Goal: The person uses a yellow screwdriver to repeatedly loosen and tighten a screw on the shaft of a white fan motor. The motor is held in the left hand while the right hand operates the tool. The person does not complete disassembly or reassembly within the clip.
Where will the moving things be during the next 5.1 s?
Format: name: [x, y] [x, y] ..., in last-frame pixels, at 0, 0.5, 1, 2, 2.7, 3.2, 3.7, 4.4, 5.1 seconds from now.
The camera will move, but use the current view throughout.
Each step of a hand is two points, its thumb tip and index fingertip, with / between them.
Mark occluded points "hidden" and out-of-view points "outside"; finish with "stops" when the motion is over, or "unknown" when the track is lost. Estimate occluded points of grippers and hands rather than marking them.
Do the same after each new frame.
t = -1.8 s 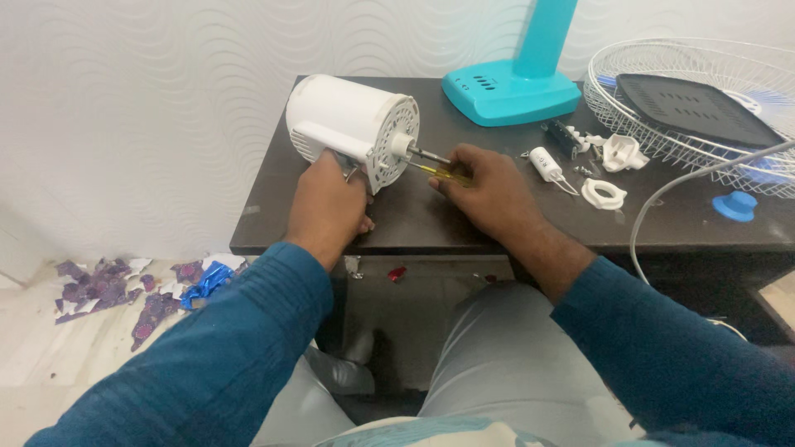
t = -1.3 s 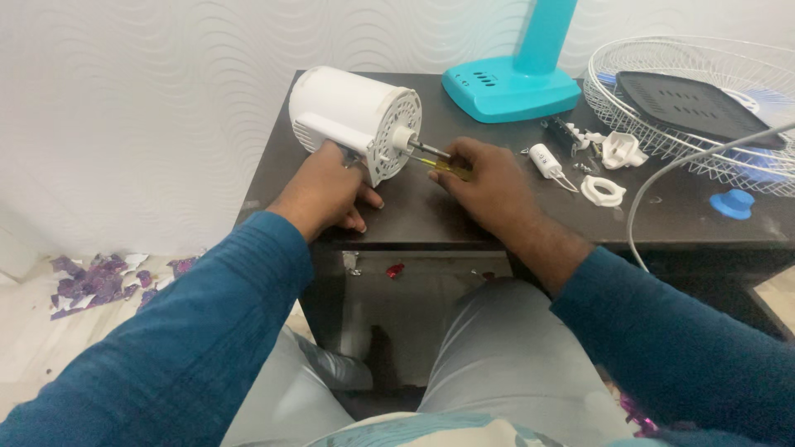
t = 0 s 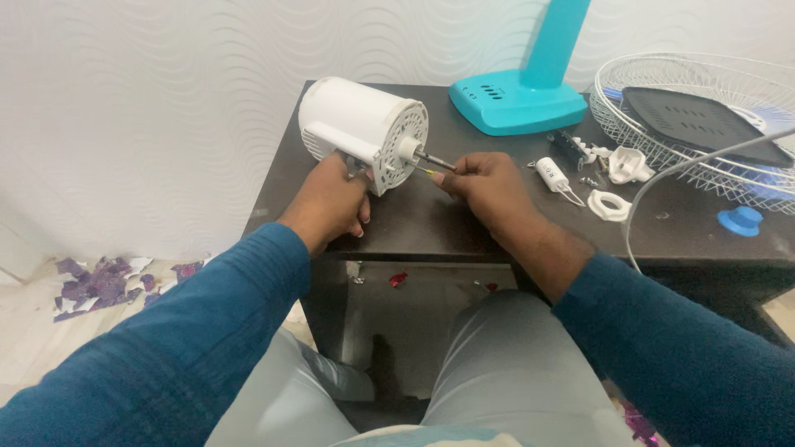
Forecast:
white fan motor: [364, 132] [361, 132] [359, 132] [356, 129] [359, 133] [361, 130] [365, 127] [374, 130] [374, 103]
yellow screwdriver: [439, 176] [438, 174] [441, 176] [496, 183] [505, 190] stops
small metal screw: hidden hidden hidden hidden hidden hidden hidden [459, 147] [393, 73]
left hand: [372, 170]/[365, 180] [372, 169]/[363, 184] [370, 171]/[365, 184] [348, 176]/[342, 155] [347, 176]/[346, 158] [349, 172]/[346, 156] [354, 172]/[352, 163] [361, 155]/[367, 180] [352, 139]/[365, 158]
right hand: [437, 178]/[445, 188] [439, 173]/[444, 185] [449, 172]/[439, 190] [501, 191]/[508, 177] [607, 203]/[603, 194] [609, 204]/[607, 193] [600, 157]/[601, 152] [466, 144]/[468, 146] [401, 73]/[405, 65]

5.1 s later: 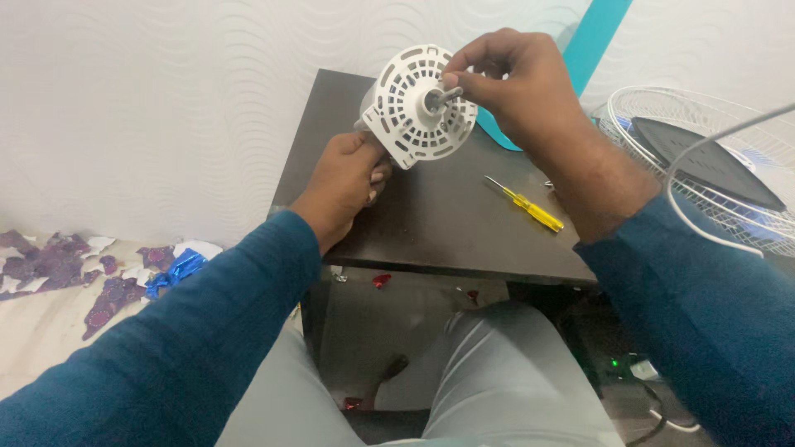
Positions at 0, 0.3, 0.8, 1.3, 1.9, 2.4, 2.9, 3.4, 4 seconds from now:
small metal screw: [440, 79] [414, 82] [418, 86] [421, 90] [418, 89] [417, 88] [424, 91] [429, 91] [421, 92]
right hand: [449, 81]/[452, 73] [424, 83]/[428, 71] [431, 87]/[435, 77] [431, 87]/[434, 78] [430, 89]/[436, 77] [430, 80]/[427, 70] [440, 87]/[436, 74] [443, 91]/[443, 79] [438, 90]/[437, 77]

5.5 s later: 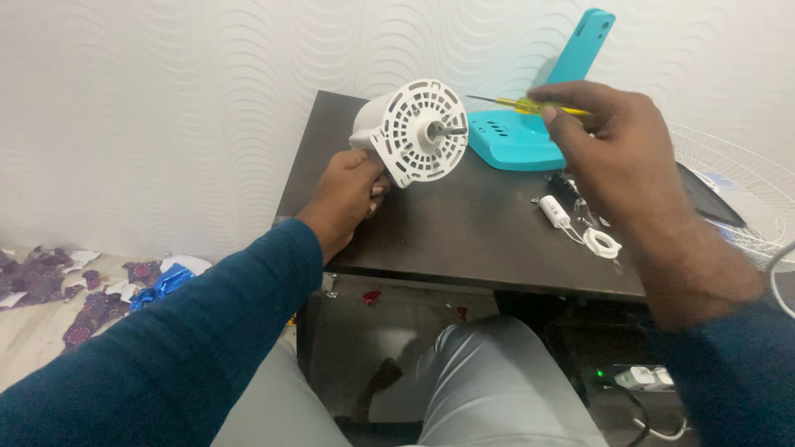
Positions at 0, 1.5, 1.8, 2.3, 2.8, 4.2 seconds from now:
yellow screwdriver: [532, 107] [468, 108] [458, 113] [468, 105] [459, 116] [469, 101]
right hand: [542, 123]/[536, 103] [467, 112]/[478, 92] [467, 113]/[494, 112] [471, 102]/[498, 102] [469, 113]/[491, 109] [468, 106]/[484, 88]

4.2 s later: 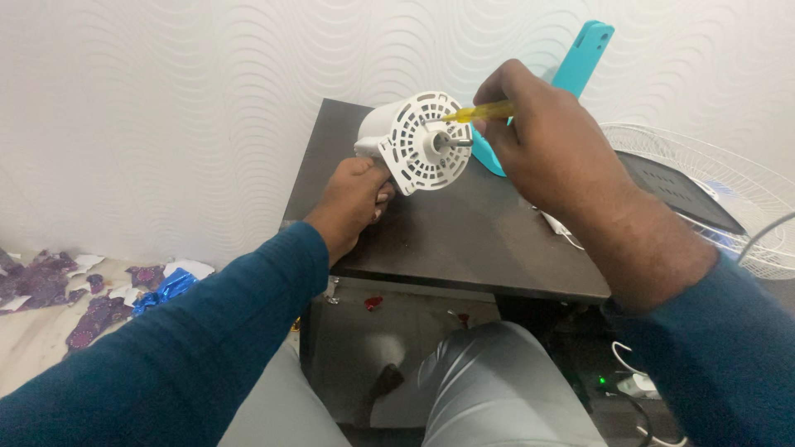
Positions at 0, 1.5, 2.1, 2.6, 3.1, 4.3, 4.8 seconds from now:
white fan motor: [414, 140] [415, 140] [414, 142] [415, 142] [414, 145] [408, 156] [403, 163]
yellow screwdriver: [477, 113] [470, 126] [470, 122] [474, 113] [479, 115] [483, 194] [478, 199]
left hand: [391, 163]/[392, 185] [391, 162]/[394, 185] [393, 164]/[393, 188] [393, 167]/[393, 187] [392, 168]/[396, 186] [396, 190]/[396, 196] [398, 99]/[385, 83]
right hand: [475, 117]/[490, 99] [469, 117]/[492, 109] [477, 114]/[501, 122] [467, 112]/[477, 109] [472, 122]/[479, 106] [479, 202]/[484, 190] [471, 204]/[482, 195]

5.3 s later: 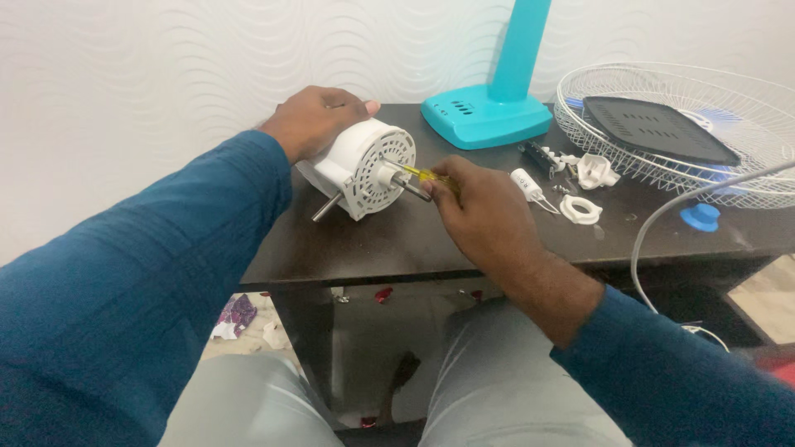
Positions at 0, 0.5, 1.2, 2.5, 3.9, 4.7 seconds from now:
yellow screwdriver: [426, 175] [419, 173] [417, 166] [424, 170] [413, 164] [417, 172]
right hand: [425, 184]/[436, 180] [426, 173]/[431, 185] [420, 169]/[431, 189] [418, 177]/[443, 181] [413, 167]/[430, 183] [408, 174]/[429, 181]

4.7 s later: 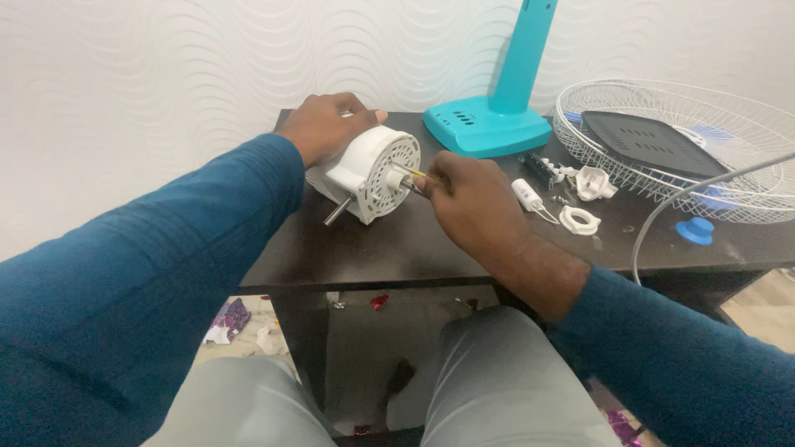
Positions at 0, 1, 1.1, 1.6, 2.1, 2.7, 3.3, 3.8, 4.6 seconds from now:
white fan motor: [364, 169] [368, 168] [366, 167] [366, 162] [357, 152] [372, 150] [385, 153] stops
yellow screwdriver: [425, 178] [418, 171] [417, 170] [423, 163] [470, 188] [486, 192] stops
left hand: [383, 117]/[367, 123] [386, 117]/[370, 122] [385, 117]/[369, 123] [382, 110]/[372, 116] [345, 122]/[304, 102] [363, 182]/[305, 133] [350, 182]/[333, 172] [350, 181]/[338, 174] [347, 193]/[333, 171]
right hand: [416, 179]/[436, 187] [418, 169]/[431, 179] [419, 168]/[430, 183] [430, 163]/[437, 183] [482, 202]/[475, 181] [481, 205]/[481, 186] stops

